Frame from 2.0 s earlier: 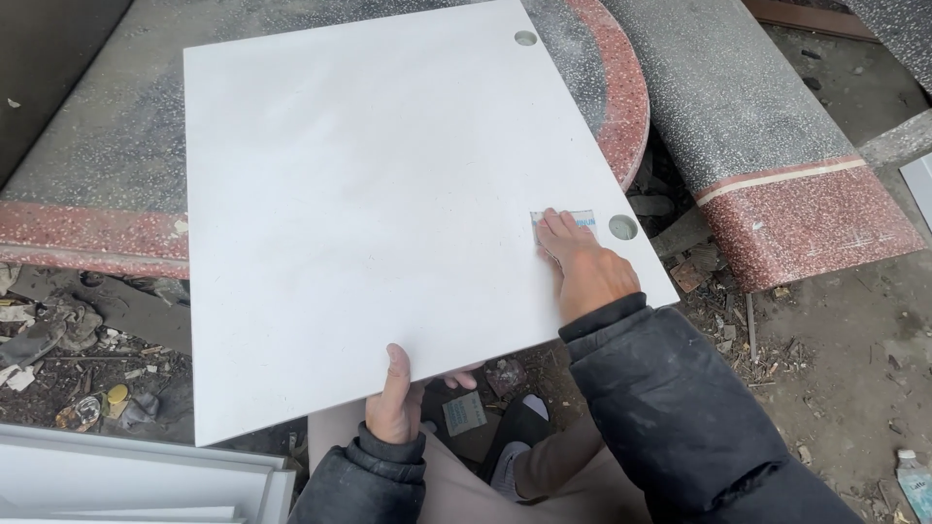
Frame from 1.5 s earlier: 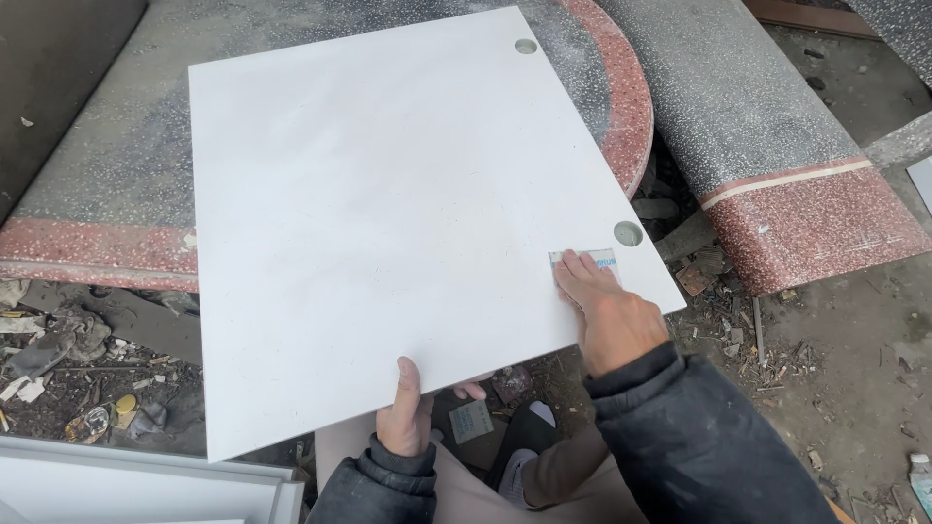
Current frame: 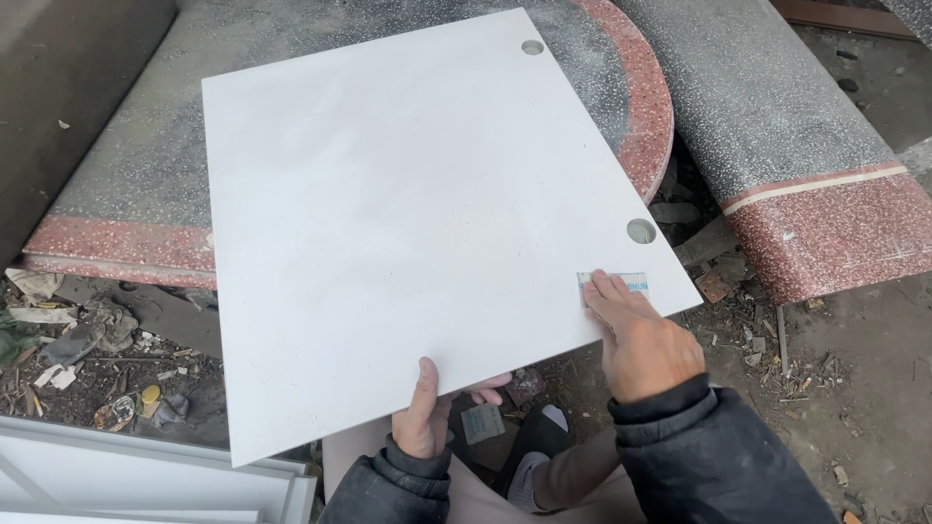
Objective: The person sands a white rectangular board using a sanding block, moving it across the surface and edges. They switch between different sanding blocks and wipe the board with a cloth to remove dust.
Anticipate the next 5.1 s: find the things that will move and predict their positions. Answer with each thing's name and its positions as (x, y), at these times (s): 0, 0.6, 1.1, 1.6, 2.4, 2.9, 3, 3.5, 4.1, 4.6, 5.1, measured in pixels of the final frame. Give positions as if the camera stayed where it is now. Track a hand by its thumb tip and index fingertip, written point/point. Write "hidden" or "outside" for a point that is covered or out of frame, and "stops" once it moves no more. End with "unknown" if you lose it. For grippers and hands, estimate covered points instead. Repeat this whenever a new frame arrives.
white board with two hinge holes: (417, 211) (415, 211) (417, 210) (410, 211) (402, 210) (401, 212) (406, 215) (404, 220) (396, 219) (403, 224) (408, 223)
red sandpaper with printed backing: (613, 295) (578, 231) (563, 241) (560, 285) (565, 248) (583, 291) (584, 285) (569, 235) (571, 258) (593, 299) (589, 310)
left hand: (427, 360)/(490, 366) (429, 360)/(496, 379) (428, 355)/(497, 381) (426, 360)/(495, 386) (429, 360)/(494, 378) (433, 361)/(492, 370) (435, 360)/(495, 372) (433, 363)/(492, 367) (424, 356)/(485, 368) (429, 360)/(493, 374) (430, 364)/(495, 384)
right hand: (598, 315)/(584, 287) (560, 243)/(548, 229) (545, 262)/(533, 234) (547, 310)/(533, 281) (537, 275)/(541, 238) (553, 330)/(559, 280) (555, 316)/(558, 273) (541, 255)/(542, 221) (548, 283)/(547, 245) (567, 334)/(567, 289) (560, 345)/(561, 299)

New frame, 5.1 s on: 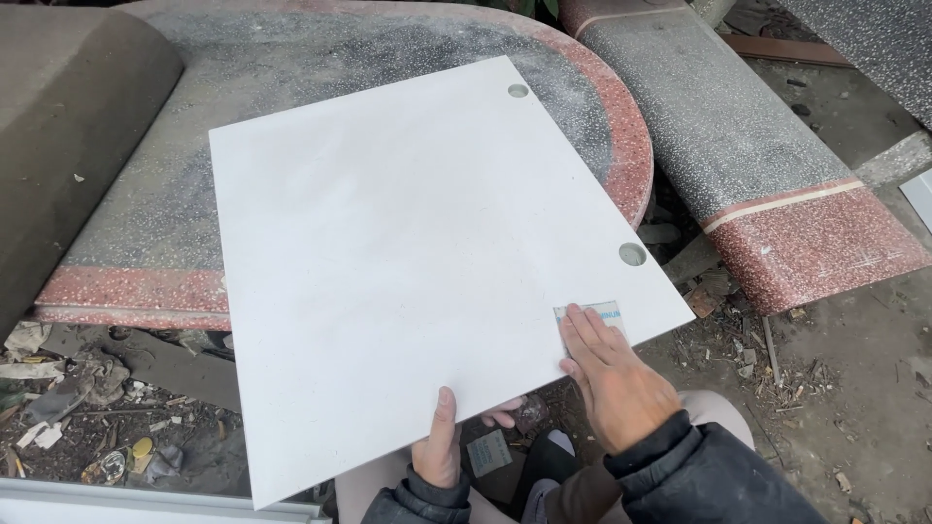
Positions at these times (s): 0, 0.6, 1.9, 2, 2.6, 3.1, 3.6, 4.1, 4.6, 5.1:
white board with two hinge holes: (417, 253) (413, 249) (416, 247) (416, 250) (417, 248) (418, 247) (424, 248) (448, 238) stops
red sandpaper with printed backing: (591, 327) (551, 241) (520, 291) (544, 352) (496, 315) (558, 258) (587, 293) (594, 411) (589, 426) (543, 436)
left hand: (444, 387)/(507, 405) (446, 381)/(503, 389) (449, 385)/(505, 400) (450, 391)/(506, 398) (445, 388)/(478, 376) (433, 391)/(505, 396) (434, 401)/(510, 416) (604, 456)/(541, 384) (598, 456)/(580, 397) (533, 433)/(519, 432)
right hand: (566, 363)/(564, 319) (528, 258)/(526, 229) (507, 327)/(494, 290) (538, 403)/(518, 356) (477, 360)/(466, 315) (549, 278)/(538, 247) (587, 323)/(566, 292) (643, 396)/(596, 391) (625, 412)/(582, 408) (573, 433)/(551, 436)

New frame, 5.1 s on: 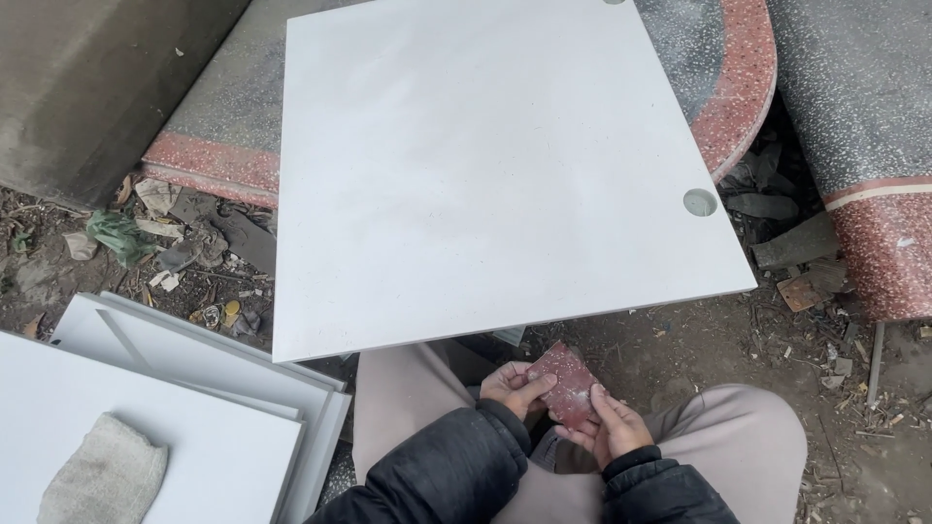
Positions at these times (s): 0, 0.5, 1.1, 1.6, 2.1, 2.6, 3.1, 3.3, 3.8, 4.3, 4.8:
red sandpaper with printed backing: (564, 383) (581, 386) (388, 291) (391, 299) (144, 392) (242, 407) (394, 364) (376, 341) (365, 354) (355, 369) (351, 359)
off-white cloth: (102, 475) (102, 475) (102, 475) (102, 475) (265, 290) (530, 382) (641, 215) (626, 213) (175, 386) (548, 98) (341, 189)
left hand: (553, 378)/(540, 373) (576, 390)/(567, 377) (378, 286)/(382, 287) (363, 300)/(370, 291) (101, 413)/(156, 393) (203, 419)/(230, 408) (365, 358)/(386, 344) (344, 334)/(359, 315) (353, 470)/(385, 458) (326, 359)/(350, 343) (321, 340)/(330, 364)
right hand: (594, 387)/(573, 386) (607, 400)/(600, 392) (679, 283)/(669, 278) (461, 323)/(457, 314) (273, 356)/(245, 313) (548, 319)/(536, 342) (644, 236)/(668, 192) (627, 227)/(645, 161) (147, 380)/(142, 354) (645, 73)/(649, 82) (305, 214)/(307, 190)

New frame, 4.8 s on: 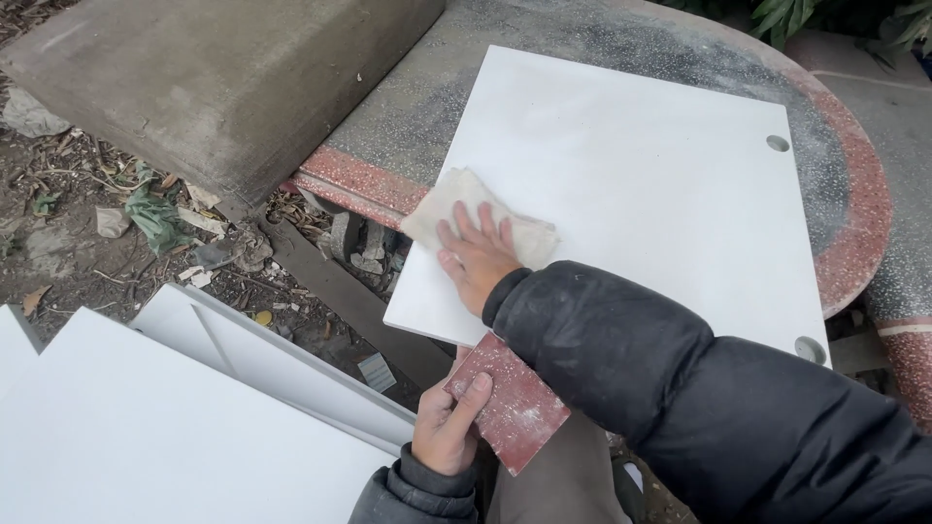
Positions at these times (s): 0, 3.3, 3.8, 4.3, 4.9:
white board with two hinge holes: (626, 204) (626, 204) (626, 204) (626, 204) (549, 206)
red sandpaper with printed backing: (508, 402) hidden hidden (544, 479) (400, 307)
off-white cloth: (475, 226) (649, 78) (359, 189) (213, 389) (174, 427)
right hand: (456, 246)/(449, 221) (622, 87)/(638, 77) (362, 147)/(359, 161) (276, 315)/(313, 324) (694, 328)/(649, 324)

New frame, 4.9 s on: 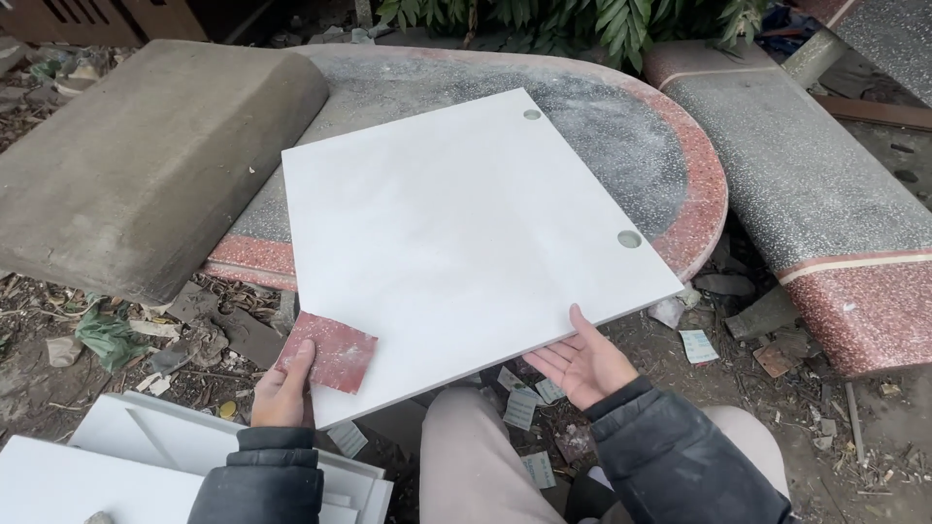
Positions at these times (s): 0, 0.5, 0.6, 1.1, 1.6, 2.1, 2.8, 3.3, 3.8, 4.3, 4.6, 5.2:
white board with two hinge holes: (451, 236) (508, 260) (533, 258) (561, 256) (561, 256) (548, 251) stops
red sandpaper with printed backing: (328, 352) (368, 380) (389, 379) (417, 369) (709, 297) (599, 401) (602, 402) (744, 335) (673, 359) (677, 322) (666, 322) (628, 371)
left hand: (307, 344)/(314, 360) (351, 369)/(358, 371) (372, 369)/(378, 369) (406, 370)/(409, 365) (567, 431)/(587, 443) (558, 394)/(568, 398) (572, 394)/(579, 392) (569, 390)/(597, 407) (569, 390)/(600, 404) stops
right hand: (569, 311)/(545, 318) (596, 370)/(588, 395) (616, 382)/(604, 402) (614, 461)/(574, 432) (704, 335)/(694, 305) (636, 390)/(617, 356) (633, 393)/(610, 356) (779, 335)/(755, 312) (671, 386)/(650, 350) (676, 354)/(647, 333) (663, 356)/(637, 335) (654, 373)/(626, 352)

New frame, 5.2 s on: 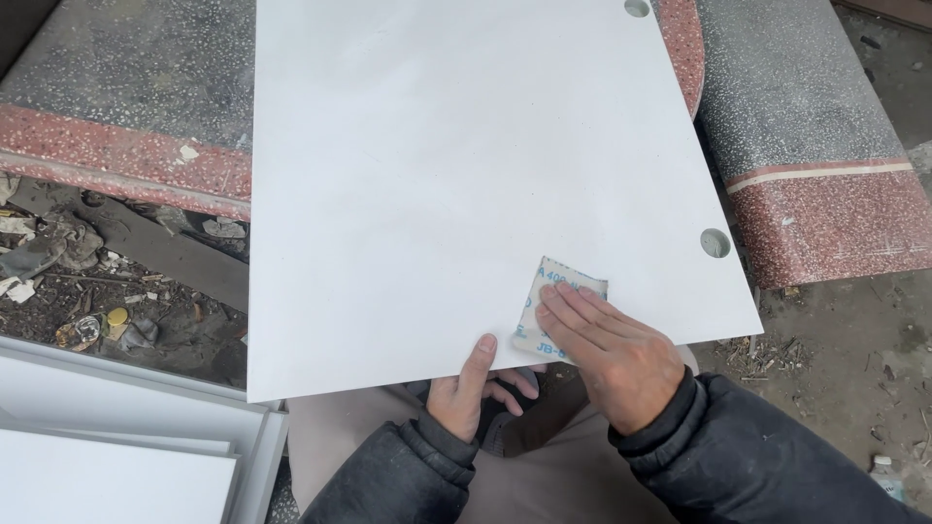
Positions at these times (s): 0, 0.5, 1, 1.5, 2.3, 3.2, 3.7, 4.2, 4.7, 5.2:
red sandpaper with printed backing: (561, 310) (603, 253) (641, 234) (584, 270) (555, 261) (560, 253) (564, 241) (567, 200) (580, 269) (562, 207)
left hand: (491, 335)/(527, 337) (489, 337)/(530, 341) (488, 338)/(528, 342) (489, 338)/(530, 348) (450, 329)/(484, 329) (450, 332)/(479, 325) (445, 331)/(477, 324) (446, 333)/(477, 326) stops
right hand: (590, 312)/(561, 289) (599, 302)/(570, 268) (636, 283)/(604, 246) (598, 295)/(574, 267) (566, 296)/(535, 254) (586, 271)/(550, 232) (588, 270)/(553, 225) (593, 248)/(554, 203) (589, 294)/(560, 248) (557, 244)/(546, 206)

